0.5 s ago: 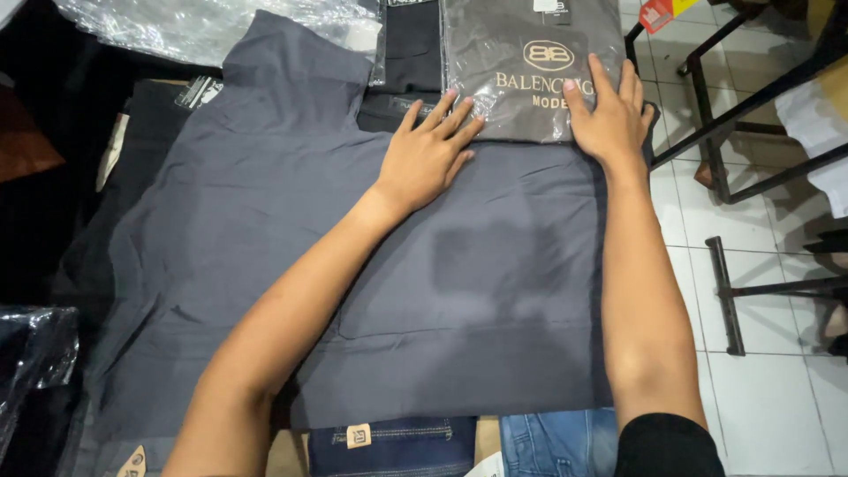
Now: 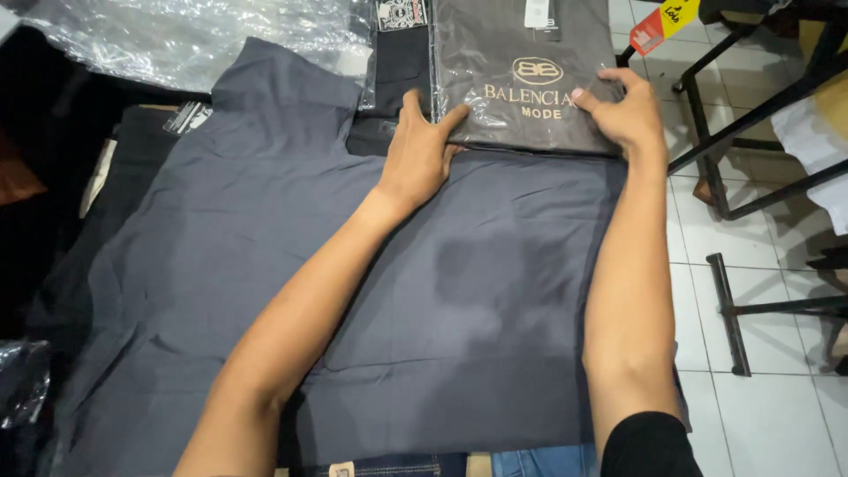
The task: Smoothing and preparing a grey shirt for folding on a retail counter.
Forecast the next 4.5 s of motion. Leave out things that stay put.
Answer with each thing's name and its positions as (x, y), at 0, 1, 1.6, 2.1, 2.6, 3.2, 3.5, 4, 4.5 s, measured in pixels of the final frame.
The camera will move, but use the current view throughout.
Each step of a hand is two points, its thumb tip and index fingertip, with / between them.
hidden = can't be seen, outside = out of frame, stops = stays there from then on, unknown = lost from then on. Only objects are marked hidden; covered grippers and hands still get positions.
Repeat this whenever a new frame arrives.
stack of plastic-wrapped Balenciaga shirts: (525, 66) (531, 69) (532, 57) (540, 61) (550, 26) (530, 35) (533, 24) outside outside
left hand: (452, 148)/(465, 105) (471, 102)/(474, 89) (466, 53)/(437, 83) (474, 79)/(473, 17) (467, 33)/outside (444, 63)/outside (493, 53)/outside (465, 104)/(481, 64) (460, 99)/(490, 55)
right hand: (576, 99)/(600, 78) (580, 80)/(618, 60) (610, 56)/(632, 68) (605, 64)/(634, 48) (638, 2)/outside (597, 66)/(613, 16) (593, 63)/(628, 56) (552, 111)/(591, 51) (548, 106)/(584, 59)

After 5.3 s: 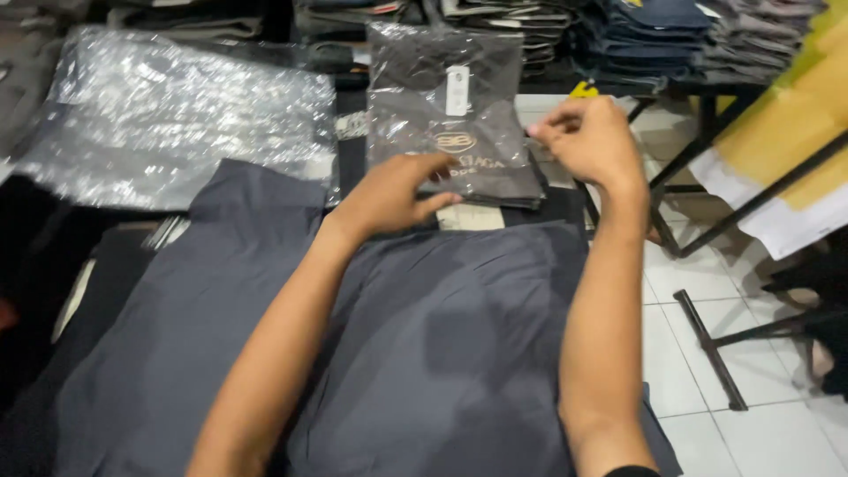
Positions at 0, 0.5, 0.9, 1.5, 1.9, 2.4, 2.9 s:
stack of plastic-wrapped Balenciaga shirts: (449, 119) (449, 119) (449, 119) (449, 119) (471, 103) (450, 110) (432, 117)
grey T-shirt: (347, 360) (365, 354) (360, 348) stops
left hand: (453, 203)/(449, 169) (358, 232)/(354, 209) (358, 234)/(352, 219) (419, 164)/(362, 163) (431, 151)/(400, 140) (440, 105)/(416, 105) (386, 115)/(375, 95)
right hand: (539, 139)/(546, 128) (568, 210)/(567, 209) (561, 208)/(570, 194) (545, 145)/(573, 148) (525, 142)/(562, 128) (494, 147)/(490, 151) (530, 116)/(511, 116)

